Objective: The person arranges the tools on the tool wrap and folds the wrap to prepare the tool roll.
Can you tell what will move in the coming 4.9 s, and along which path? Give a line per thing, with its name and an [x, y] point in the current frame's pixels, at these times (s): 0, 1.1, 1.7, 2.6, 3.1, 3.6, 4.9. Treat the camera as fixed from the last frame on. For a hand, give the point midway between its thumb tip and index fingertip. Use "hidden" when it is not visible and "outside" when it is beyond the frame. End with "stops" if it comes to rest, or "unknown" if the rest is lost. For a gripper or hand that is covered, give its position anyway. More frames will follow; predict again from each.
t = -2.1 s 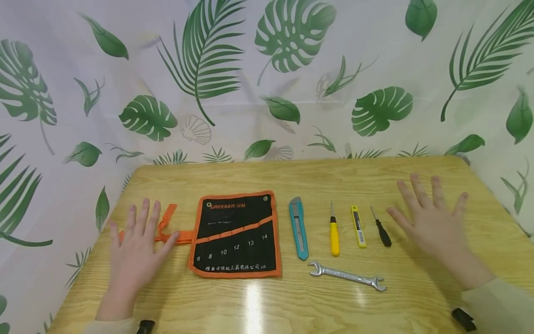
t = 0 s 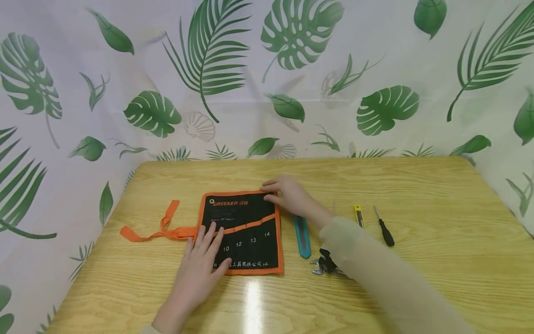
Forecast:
left hand: [239, 235] [235, 239] [221, 234] [214, 222] [217, 217] [221, 214] [227, 206]
right hand: [271, 191] [273, 202] [278, 210] [282, 223] [285, 237] [286, 252] [282, 261]

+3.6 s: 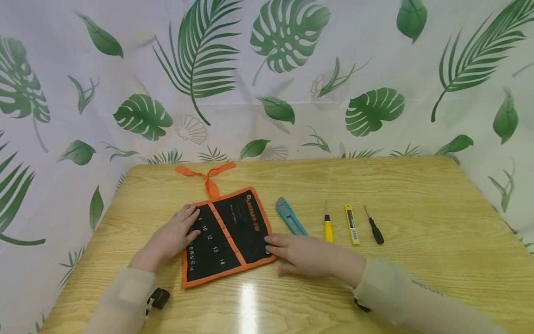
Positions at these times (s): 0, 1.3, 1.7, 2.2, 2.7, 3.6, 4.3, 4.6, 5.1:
teal utility knife: [295, 225] [295, 225] [295, 225] [295, 225] [295, 225] [288, 223] [277, 223] [273, 225] [282, 223]
left hand: [214, 216] [219, 208] [215, 215] [215, 229] [218, 236] unknown
right hand: [279, 252] [275, 261] [274, 255] [281, 216] [283, 198] [282, 198] [285, 190] [294, 195] [306, 202]

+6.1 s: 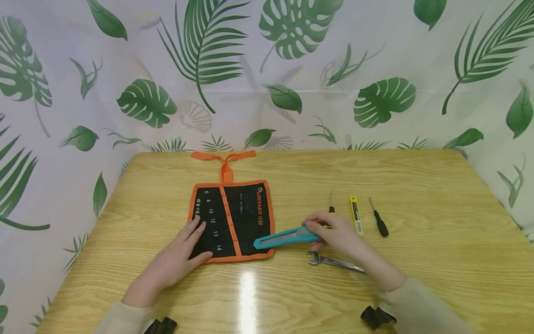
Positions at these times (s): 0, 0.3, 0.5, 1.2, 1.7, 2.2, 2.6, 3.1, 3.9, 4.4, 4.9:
teal utility knife: [290, 237] [280, 240] [277, 240] [266, 245] [258, 245] [249, 246] [245, 247] stops
right hand: [310, 219] [301, 222] [297, 229] [292, 236] [283, 238] [276, 239] [275, 238] [268, 239] [260, 240] stops

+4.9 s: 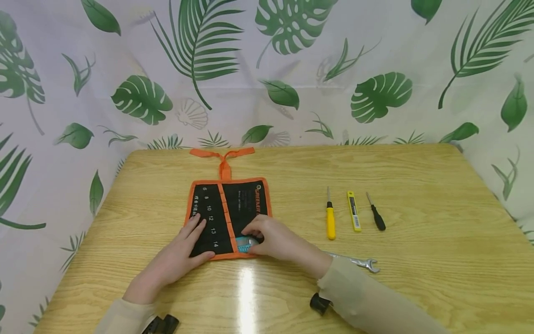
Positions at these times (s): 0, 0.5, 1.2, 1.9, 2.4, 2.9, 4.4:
right hand: [255, 236] [274, 222] [305, 210] [333, 209] [339, 236] [345, 255] [345, 253]

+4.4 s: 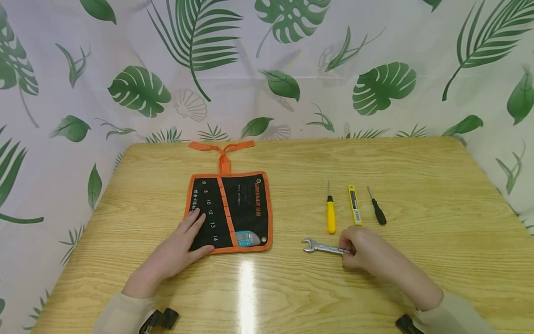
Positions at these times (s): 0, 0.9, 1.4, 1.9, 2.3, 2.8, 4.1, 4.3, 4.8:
silver open-end wrench: [339, 250] [311, 232] [292, 219] [278, 217] [270, 218] [268, 217] [267, 219] [264, 219] [255, 219]
right hand: [346, 248] [320, 230] [301, 218] [287, 216] [278, 218] [276, 217] [275, 214] [272, 213] [268, 213]

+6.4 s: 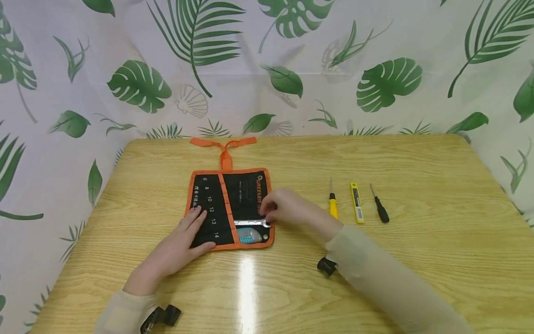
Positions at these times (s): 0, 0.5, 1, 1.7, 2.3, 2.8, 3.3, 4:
right hand: [271, 214] [273, 215] [264, 215] [253, 214] [265, 207] [305, 204] [334, 207] [336, 212]

